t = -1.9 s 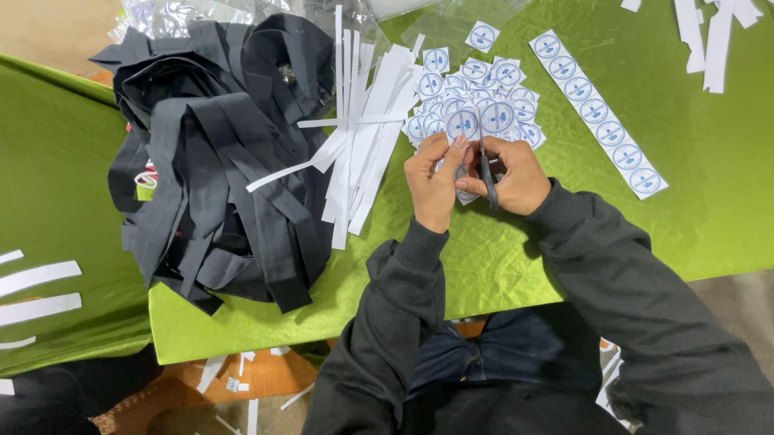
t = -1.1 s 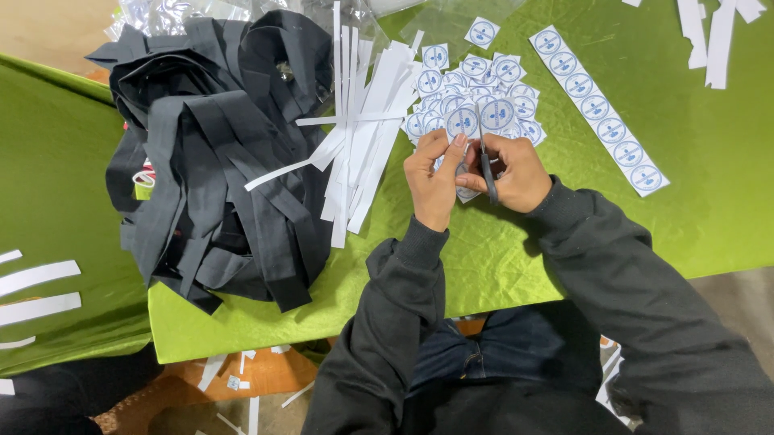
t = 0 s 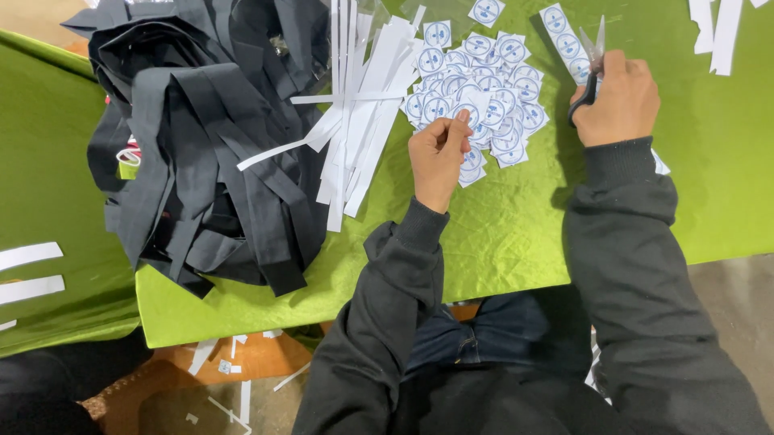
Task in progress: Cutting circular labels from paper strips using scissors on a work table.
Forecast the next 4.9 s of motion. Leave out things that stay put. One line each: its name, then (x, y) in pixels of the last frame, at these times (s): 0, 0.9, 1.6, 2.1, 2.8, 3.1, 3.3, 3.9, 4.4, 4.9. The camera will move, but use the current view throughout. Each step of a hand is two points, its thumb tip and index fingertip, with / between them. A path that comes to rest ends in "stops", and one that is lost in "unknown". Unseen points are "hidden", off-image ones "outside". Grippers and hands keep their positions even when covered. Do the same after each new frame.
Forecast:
black-handled scissors: (593, 75) (489, 159) (567, 86) (539, 101) (493, 147) (490, 146) stops
long strip of round blue labels: (601, 91) (502, 120) (433, 111) (408, 143) (406, 144) stops
left hand: (465, 117)/(471, 142) (480, 131)/(489, 148) (402, 119)/(430, 131) (458, 117)/(449, 95) (454, 114)/(435, 94) (461, 116)/(437, 83) stops
right hand: (588, 88)/(603, 77) (480, 141)/(482, 132) (523, 88)/(542, 80) (500, 117)/(511, 97) (465, 176)/(465, 134) (462, 173)/(464, 135) (461, 173)/(463, 137) (460, 172)/(464, 140) (461, 172)/(466, 146) (460, 174)/(471, 152)

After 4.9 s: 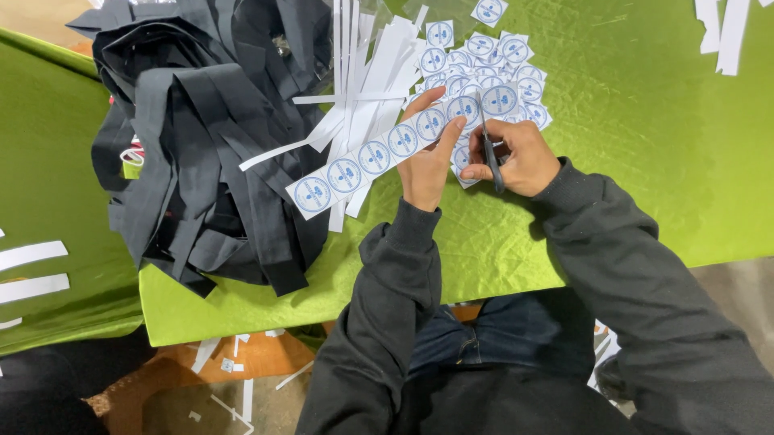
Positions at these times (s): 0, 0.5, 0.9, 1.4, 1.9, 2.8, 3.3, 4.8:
black-handled scissors: (487, 144) (488, 144) (489, 143) (530, 110) (490, 150) (489, 151) (489, 150) (522, 115)
left hand: (459, 116)/(437, 82) (460, 116)/(438, 84) (464, 118)/(443, 89) (470, 122)/(466, 114) (433, 101)/(436, 108) (464, 119)/(461, 121) (462, 120)/(458, 119) (481, 124)/(474, 126)
right hand: (461, 173)/(473, 152) (461, 176)/(474, 152) (462, 172)/(479, 153) (489, 127)/(502, 110) (461, 176)/(462, 147) (461, 178)/(465, 145) (460, 178)/(464, 146) (481, 135)/(493, 117)

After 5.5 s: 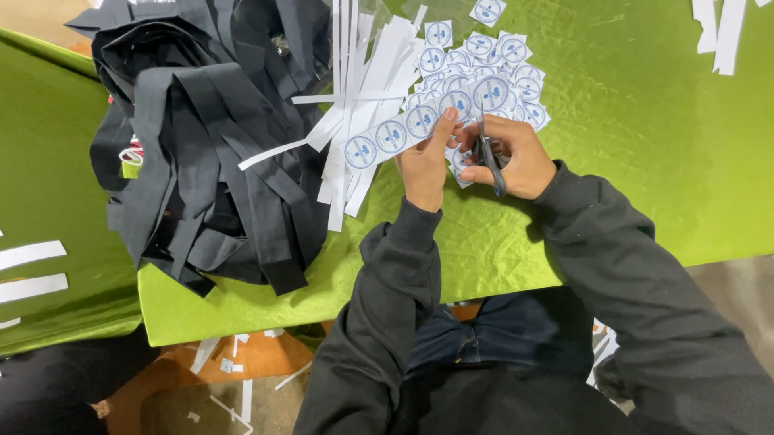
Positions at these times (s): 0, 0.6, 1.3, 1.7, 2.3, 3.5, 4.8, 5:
black-handled scissors: (485, 147) (487, 147) (487, 145) (487, 145) (523, 112) (489, 147) stops
long strip of round blue labels: (422, 122) (429, 124) (429, 123) (422, 128) (428, 129) (448, 117) stops
left hand: (455, 116)/(457, 122) (465, 115)/(462, 117) (465, 114)/(461, 117) (467, 113)/(463, 116) (481, 112)/(469, 112) (463, 128)/(443, 113) (464, 123)/(455, 117) (464, 127)/(456, 121)
right hand: (456, 174)/(461, 145) (460, 176)/(465, 139) (459, 177)/(467, 148) (458, 176)/(466, 148) (484, 129)/(495, 111) (461, 170)/(465, 141) stops

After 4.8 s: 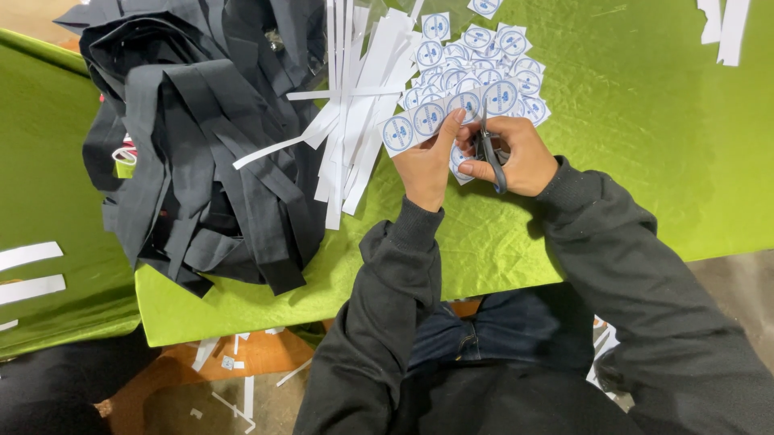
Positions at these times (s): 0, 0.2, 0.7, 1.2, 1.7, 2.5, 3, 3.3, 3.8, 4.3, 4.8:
black-handled scissors: (486, 143) (485, 143) (484, 142) (485, 140) (530, 102) (485, 143) stops
long strip of round blue labels: (446, 114) (445, 114) (444, 114) (434, 117) (453, 121) (458, 108) stops
left hand: (461, 119)/(452, 113) (462, 123)/(453, 117) (458, 110)/(452, 107) (455, 124)/(451, 124) (483, 123)/(474, 117) (465, 110)/(457, 114) stops
right hand: (458, 169)/(463, 135) (458, 169)/(463, 137) (457, 169)/(466, 146) (457, 169)/(469, 146) (493, 120)/(503, 99) (455, 167)/(463, 136) (456, 168)/(464, 137) (457, 167)/(464, 136) (456, 167)/(463, 136) (455, 166)/(466, 147) (455, 166)/(467, 146)

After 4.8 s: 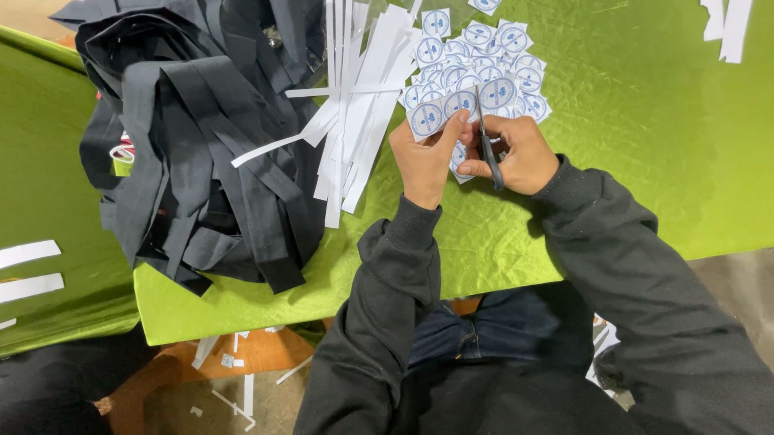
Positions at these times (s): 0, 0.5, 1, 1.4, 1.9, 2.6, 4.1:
black-handled scissors: (485, 139) (484, 138) (504, 120) (533, 99) (484, 142) stops
long strip of round blue labels: (457, 109) (444, 112) (448, 114) (470, 99) (475, 92) (483, 96) (474, 101)
left hand: (464, 110)/(460, 116) (465, 112)/(459, 118) (471, 113)/(465, 118) (455, 106)/(452, 132) (453, 112)/(458, 122) (458, 112)/(463, 128) (464, 110)/(467, 119)
right hand: (455, 165)/(468, 144) (457, 166)/(469, 143) (468, 147)/(480, 127) (491, 117)/(504, 96) (454, 168)/(460, 138) (457, 167)/(463, 136) (456, 168)/(466, 141)

